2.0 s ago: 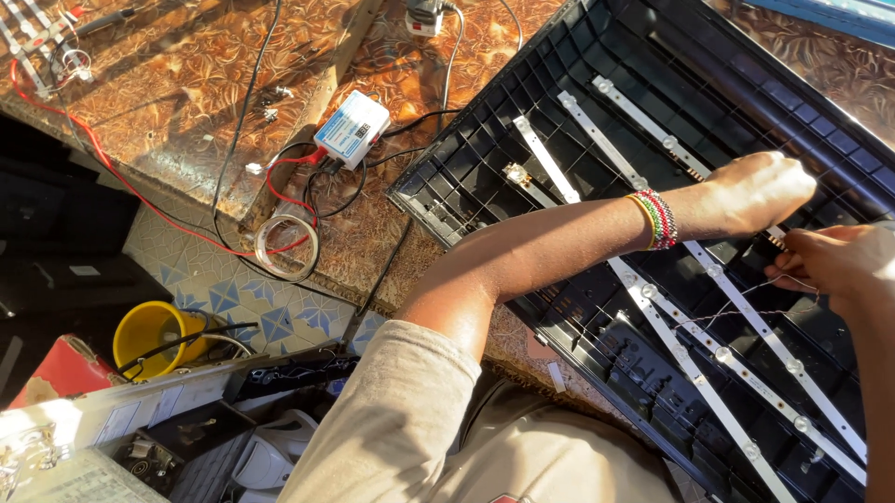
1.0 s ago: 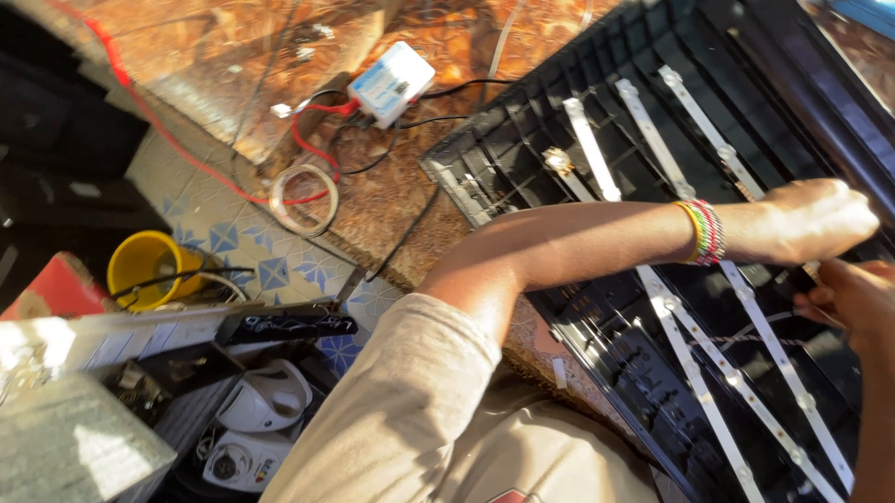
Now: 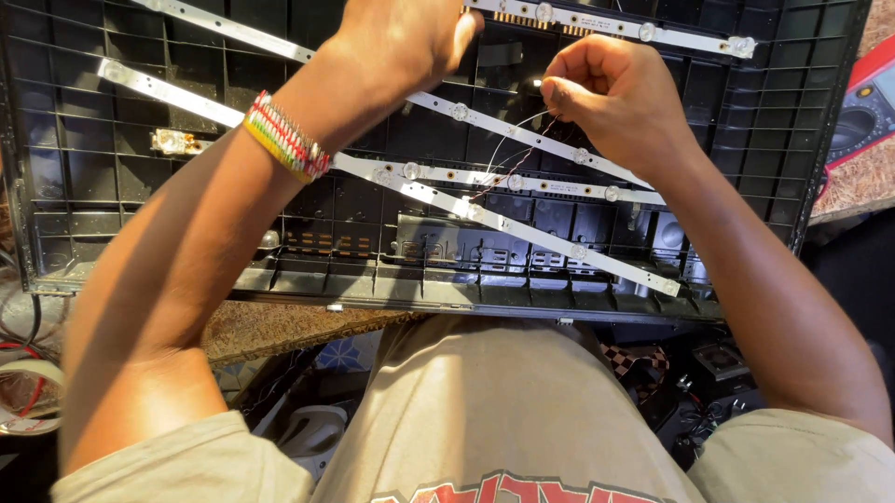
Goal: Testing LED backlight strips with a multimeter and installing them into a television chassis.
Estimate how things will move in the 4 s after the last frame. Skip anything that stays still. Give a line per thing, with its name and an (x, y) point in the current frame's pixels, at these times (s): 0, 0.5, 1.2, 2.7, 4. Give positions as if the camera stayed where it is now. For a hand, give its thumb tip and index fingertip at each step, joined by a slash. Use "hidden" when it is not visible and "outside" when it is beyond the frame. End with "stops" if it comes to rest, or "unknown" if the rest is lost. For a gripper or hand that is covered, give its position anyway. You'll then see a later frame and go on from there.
white LED strip with red and black wires: (459, 113) (445, 116) (483, 77) (479, 133) (417, 129)
white LED backlight strip: (543, 13) (543, 13) (543, 13) (543, 13) (453, 1)
left hand: (473, 28)/(455, 29) (472, 110)/(474, 120) (508, 74)/(565, 29) (477, 154)/(515, 104) (487, 125)/(468, 133)
right hand: (539, 87)/(545, 90) (566, 51)/(574, 51) (554, 134)/(566, 132) (550, 111)/(554, 109) (579, 31)/(586, 20)

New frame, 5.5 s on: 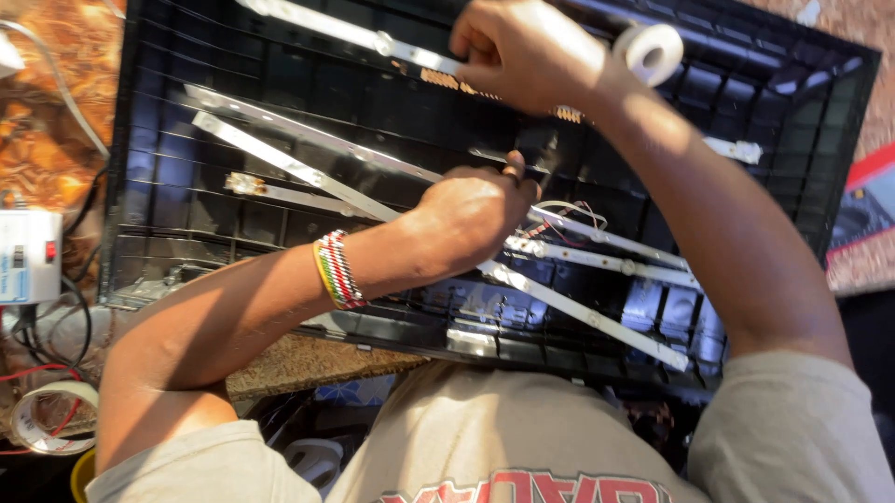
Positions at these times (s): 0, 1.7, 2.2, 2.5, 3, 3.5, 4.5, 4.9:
white LED strip with red and black wires: (468, 187) (505, 179) (456, 76) (489, 80) (531, 97) (528, 97) (520, 98) (516, 102)
left hand: (501, 207)/(513, 201) (521, 191)/(525, 179) (495, 95)/(531, 78) (518, 94)/(556, 79) (556, 111)/(596, 96) (554, 112)/(600, 97) (543, 122)/(596, 101) (553, 127)/(595, 106)

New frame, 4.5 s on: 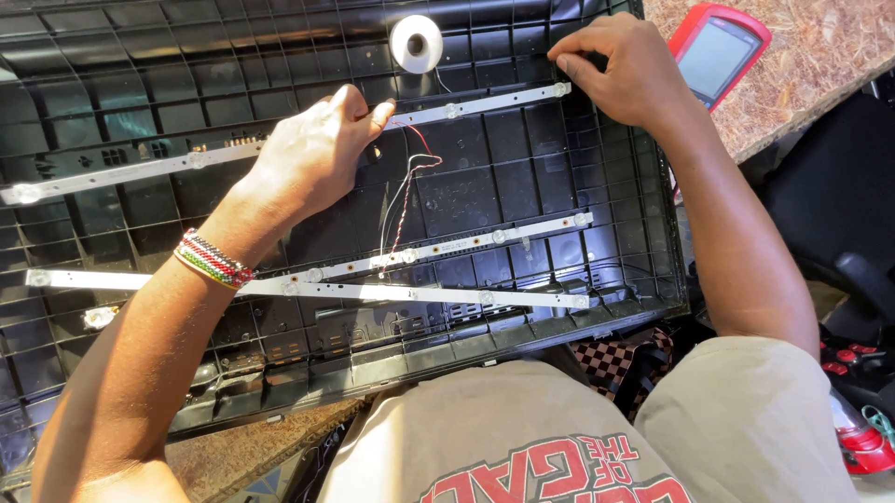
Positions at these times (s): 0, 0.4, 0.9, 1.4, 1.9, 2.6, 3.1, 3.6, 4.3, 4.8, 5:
white LED strip with red and black wires: (315, 134) (318, 138) (321, 139) (308, 127) (302, 132) (341, 127) (332, 133) (396, 111) (340, 129) (340, 119) (335, 121)
left hand: (349, 146)/(388, 107) (356, 148)/(386, 112) (353, 146)/(389, 113) (360, 120)/(369, 111) (275, 196)/(216, 122) (30, 196)/(24, 143) (58, 171)/outside (70, 184)/(5, 163) (14, 169)/(24, 169) (38, 169)/(28, 168) (51, 174)/(14, 176)
right hand: (562, 58)/(554, 57) (573, 83)/(567, 80) (576, 84)/(569, 82) (563, 90)/(562, 84) (550, 92)/(563, 86) (570, 91)/(576, 82) (571, 85)/(581, 87) (572, 100)/(575, 89) (566, 107)/(555, 82) (572, 98)/(564, 82) (566, 99)/(559, 85)

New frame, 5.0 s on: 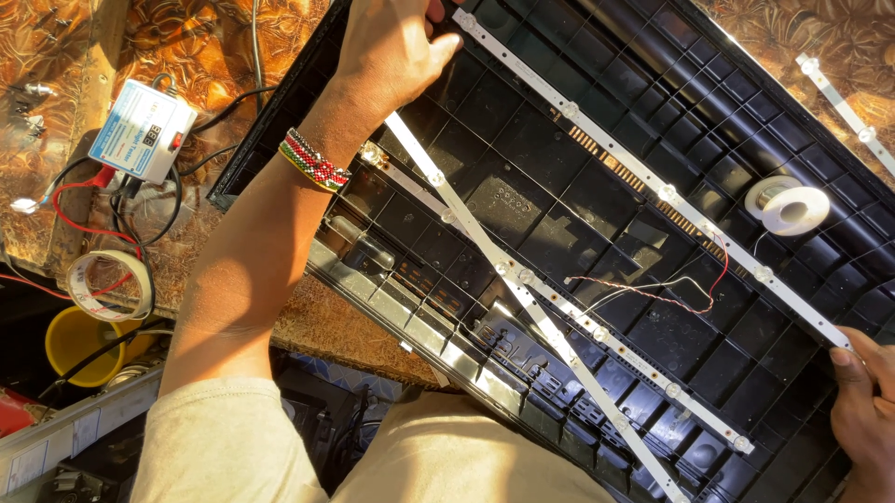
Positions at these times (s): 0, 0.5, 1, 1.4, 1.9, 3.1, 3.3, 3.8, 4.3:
left hand: (454, 35)/(441, 17) (482, 51)/(490, 25) (504, 63)/(508, 45) (503, 62)/(510, 53) (486, 58)/(478, 18) (509, 64)/(510, 59) (516, 75)/(515, 68) (512, 69)/(504, 67) (513, 74)/(501, 73)
right hand: (839, 348)/(833, 327) (854, 351)/(838, 333) (851, 354)/(836, 332) (854, 357)/(846, 334) (853, 358)/(845, 335) (820, 349)/(828, 327) (817, 349)/(820, 327) (826, 339)/(830, 320) (816, 328)/(827, 315)

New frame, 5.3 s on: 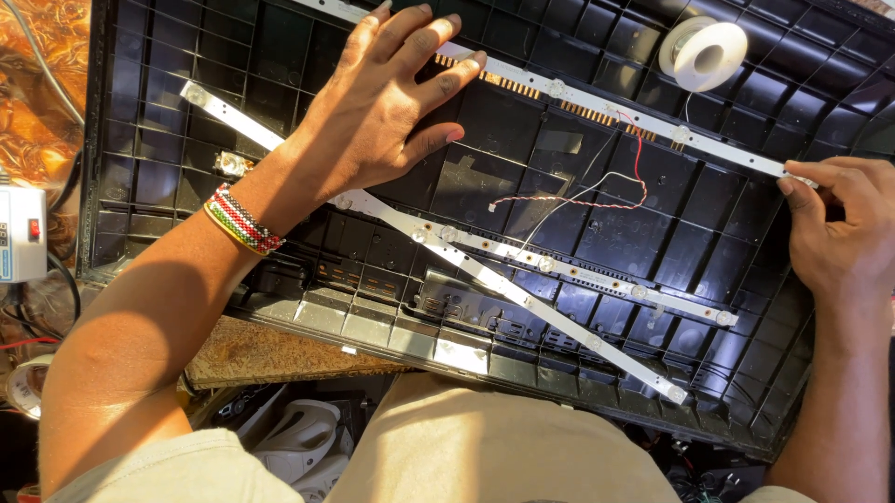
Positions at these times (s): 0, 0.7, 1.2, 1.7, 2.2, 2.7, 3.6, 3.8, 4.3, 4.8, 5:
left hand: (467, 132)/(477, 62) (369, 45)/(420, 13) (397, 32)/(413, 17) (406, 34)/(429, 15) (536, 160)/(580, 101) (580, 151)/(610, 113) (589, 151)/(624, 106) (588, 150)/(628, 107) (710, 146)/(715, 143) (680, 132)/(701, 145) (675, 129)/(697, 144)
right hand: (784, 176)/(789, 169) (781, 173)/(793, 165) (790, 168)/(801, 155) (795, 169)/(800, 162) (786, 169)/(805, 165) (793, 167)/(802, 157) (801, 176)/(801, 162) (802, 175)/(800, 162) (812, 170)/(806, 159) (813, 170)/(821, 159) outside

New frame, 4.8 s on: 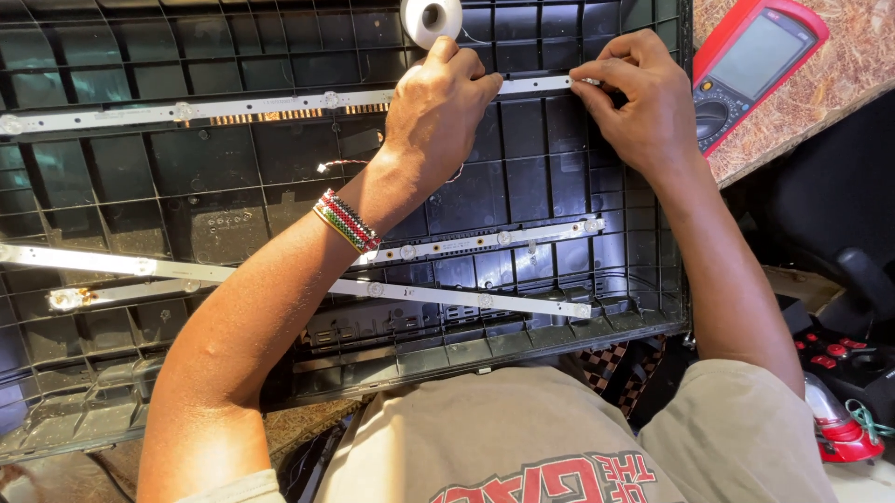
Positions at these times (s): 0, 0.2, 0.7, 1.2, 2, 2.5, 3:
white LED strip with red and black wires: (330, 101) (328, 101) (329, 99) (327, 98) (352, 97) (385, 94) (372, 95)
left hand: (456, 97)/(477, 101) (453, 96)/(474, 101) (495, 80)/(473, 101) (583, 89)/(569, 81) (589, 79)/(584, 64) (593, 76)/(590, 63) (591, 82)/(588, 71)
right hand: (575, 81)/(575, 70) (635, 37)/(628, 45) (609, 62)/(610, 54) (627, 56)/(619, 48) (645, 48)/(639, 43) (655, 48)/(646, 49) (616, 63)/(615, 61)

